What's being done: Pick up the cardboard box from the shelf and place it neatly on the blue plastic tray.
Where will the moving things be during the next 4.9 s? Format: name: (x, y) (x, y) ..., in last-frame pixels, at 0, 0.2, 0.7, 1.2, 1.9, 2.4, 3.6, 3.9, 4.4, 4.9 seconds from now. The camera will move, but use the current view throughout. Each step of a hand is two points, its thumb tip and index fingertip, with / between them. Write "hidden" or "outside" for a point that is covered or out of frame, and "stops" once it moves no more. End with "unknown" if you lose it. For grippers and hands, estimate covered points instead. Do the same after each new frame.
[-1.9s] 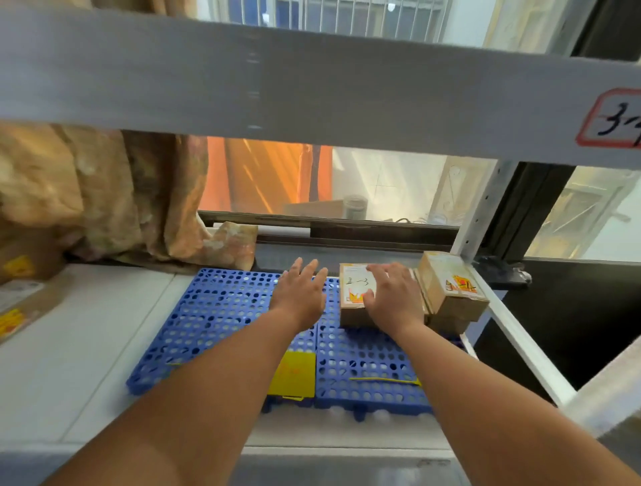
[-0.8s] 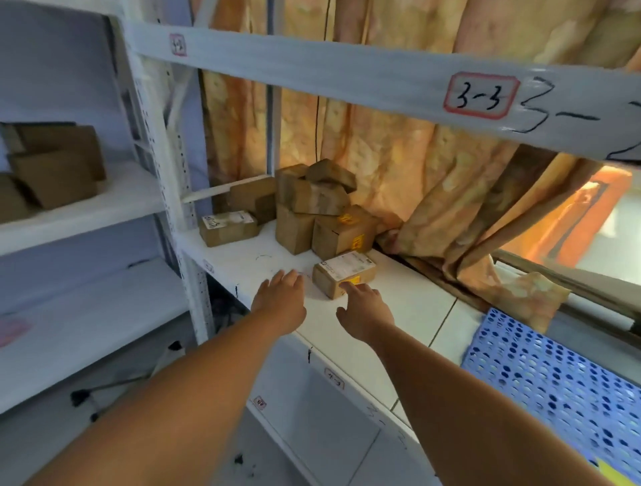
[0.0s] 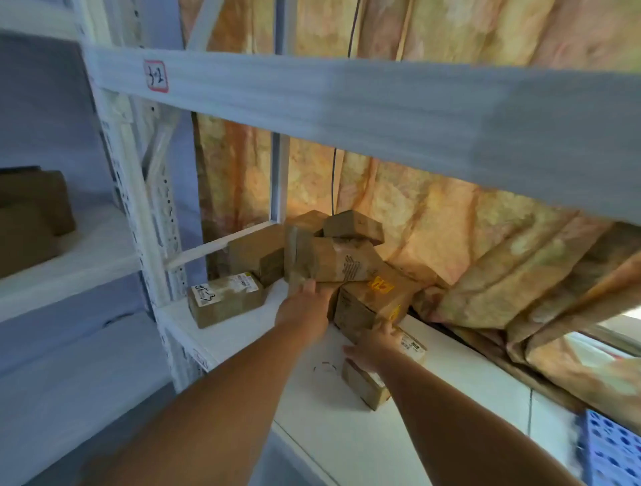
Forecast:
small cardboard box with white shipping label: (386, 367) (388, 368) (401, 395) (419, 411) (456, 454) (453, 452) (462, 461) (471, 474) outside outside
small cardboard box with striped print, marked 2: (340, 260) (342, 259) (342, 263) (400, 300) (416, 391) (406, 382) (408, 393) (405, 398) (518, 419) outside
left hand: (321, 310)/(328, 287) (328, 278)/(331, 250) (342, 273)/(334, 249) (388, 327)/(381, 289) (404, 367)/(400, 393) (400, 391)/(401, 357) (417, 422)/(418, 379) (417, 440)/(414, 386) outside/(522, 395) outside
right hand: (343, 343)/(359, 331) (342, 351)/(362, 341) (352, 390)/(370, 378) (369, 398)/(386, 376) (403, 433)/(436, 399) (410, 428)/(426, 403) (411, 465)/(459, 419) (415, 475)/(475, 437) outside outside

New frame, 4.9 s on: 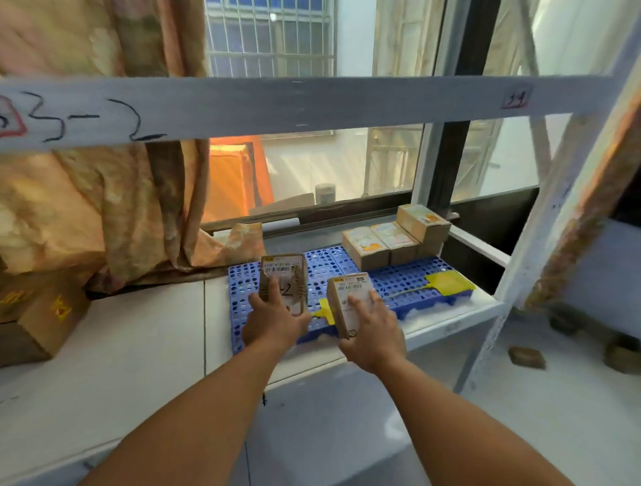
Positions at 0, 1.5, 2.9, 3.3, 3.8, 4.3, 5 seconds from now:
small cardboard box with white shipping label: (353, 303) (390, 212) (399, 223) stops
small cardboard box with striped print, marked 2: (283, 288) (338, 221) (362, 232) stops
left hand: (309, 304)/(272, 274) (360, 227)/(330, 214) (384, 224)/(355, 217) (377, 223)/(349, 217) (378, 227)/(354, 231) (376, 230)/(351, 234) (349, 231)/(343, 221)
right hand: (338, 337)/(352, 293) (383, 235)/(385, 209) (406, 215)/(406, 209) (408, 215)/(406, 209) (406, 216)/(405, 209) (407, 215)/(405, 208) (377, 215)/(371, 215)

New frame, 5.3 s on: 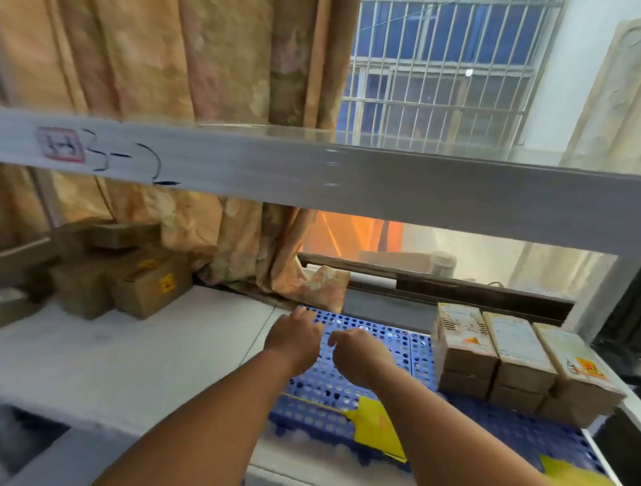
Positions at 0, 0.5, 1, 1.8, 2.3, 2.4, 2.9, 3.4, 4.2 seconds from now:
larger cardboard box with yellow sticker, marked 4-4: (152, 283) (152, 283) (152, 283) (160, 278) (170, 280) (174, 282) (191, 299) (184, 299) (246, 293)
left hand: (313, 330)/(315, 322) (126, 333)/(132, 326) (64, 323)/(76, 321) (103, 276)/(111, 266) (120, 272)/(129, 271) (125, 274)/(140, 271) (146, 292)/(165, 292) (155, 295)/(158, 297) (227, 294)/(225, 280)
right hand: (341, 344)/(328, 338) (152, 351)/(148, 332) (114, 330)/(106, 311) (130, 291)/(126, 271) (135, 283)/(140, 277) (141, 287)/(147, 277) (163, 300)/(182, 299) (168, 307)/(179, 300) (242, 295)/(255, 296)

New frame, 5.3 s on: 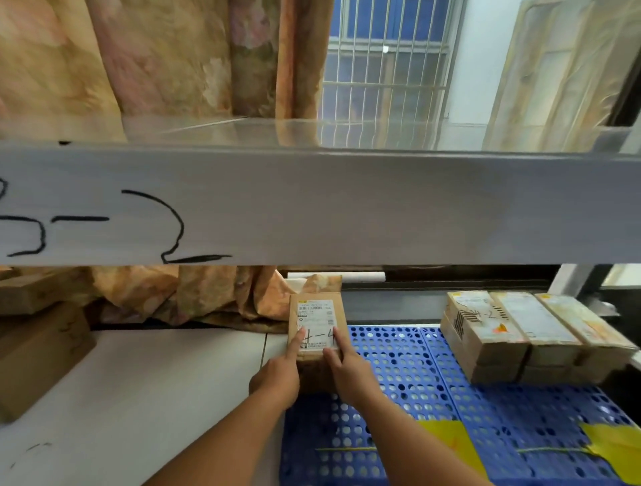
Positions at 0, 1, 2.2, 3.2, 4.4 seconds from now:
small cardboard box marked 4-4: (35, 291) (35, 291) (35, 291) (39, 289) (108, 312)
left hand: (299, 360)/(301, 324) (282, 370)/(283, 315) outside outside (47, 324)/(66, 302)
right hand: (327, 344)/(337, 323) (324, 337)/(332, 315) (12, 356)/(25, 320) outside/(3, 292) (77, 314)/(102, 301)

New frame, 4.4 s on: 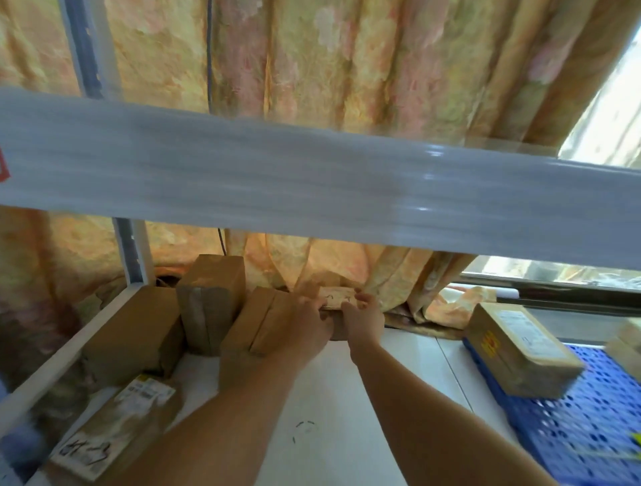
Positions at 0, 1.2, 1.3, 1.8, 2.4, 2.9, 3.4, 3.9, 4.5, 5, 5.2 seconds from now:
small cardboard box marked 4-4: (338, 306) (413, 360) (432, 351) (593, 363) outside outside outside outside outside stops
left hand: (327, 313)/(326, 294) (408, 375)/(394, 349) (434, 363)/(409, 337) outside/(583, 359) outside outside outside outside outside outside outside
right hand: (345, 306)/(352, 295) (413, 394)/(442, 367) (432, 387)/(462, 360) (626, 426)/outside outside outside outside outside outside outside outside

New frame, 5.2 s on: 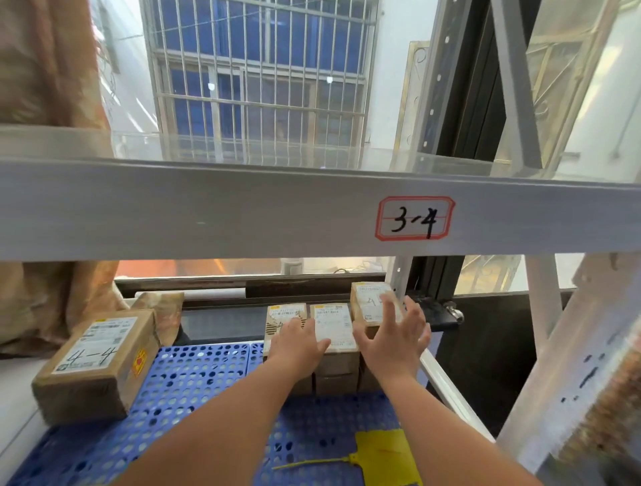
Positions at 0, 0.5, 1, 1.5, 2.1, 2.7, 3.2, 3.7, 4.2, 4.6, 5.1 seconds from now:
flat taped cardboard box marked 4-3: outside outside outside outside outside outside outside outside outside outside (56, 457)
left hand: (328, 336)/(313, 324) (252, 349)/(259, 329) outside outside outside outside outside outside outside outside outside/(57, 422)
right hand: (356, 323)/(381, 296) (267, 335)/(269, 335) outside outside outside outside outside outside outside outside (25, 479)/(78, 458)

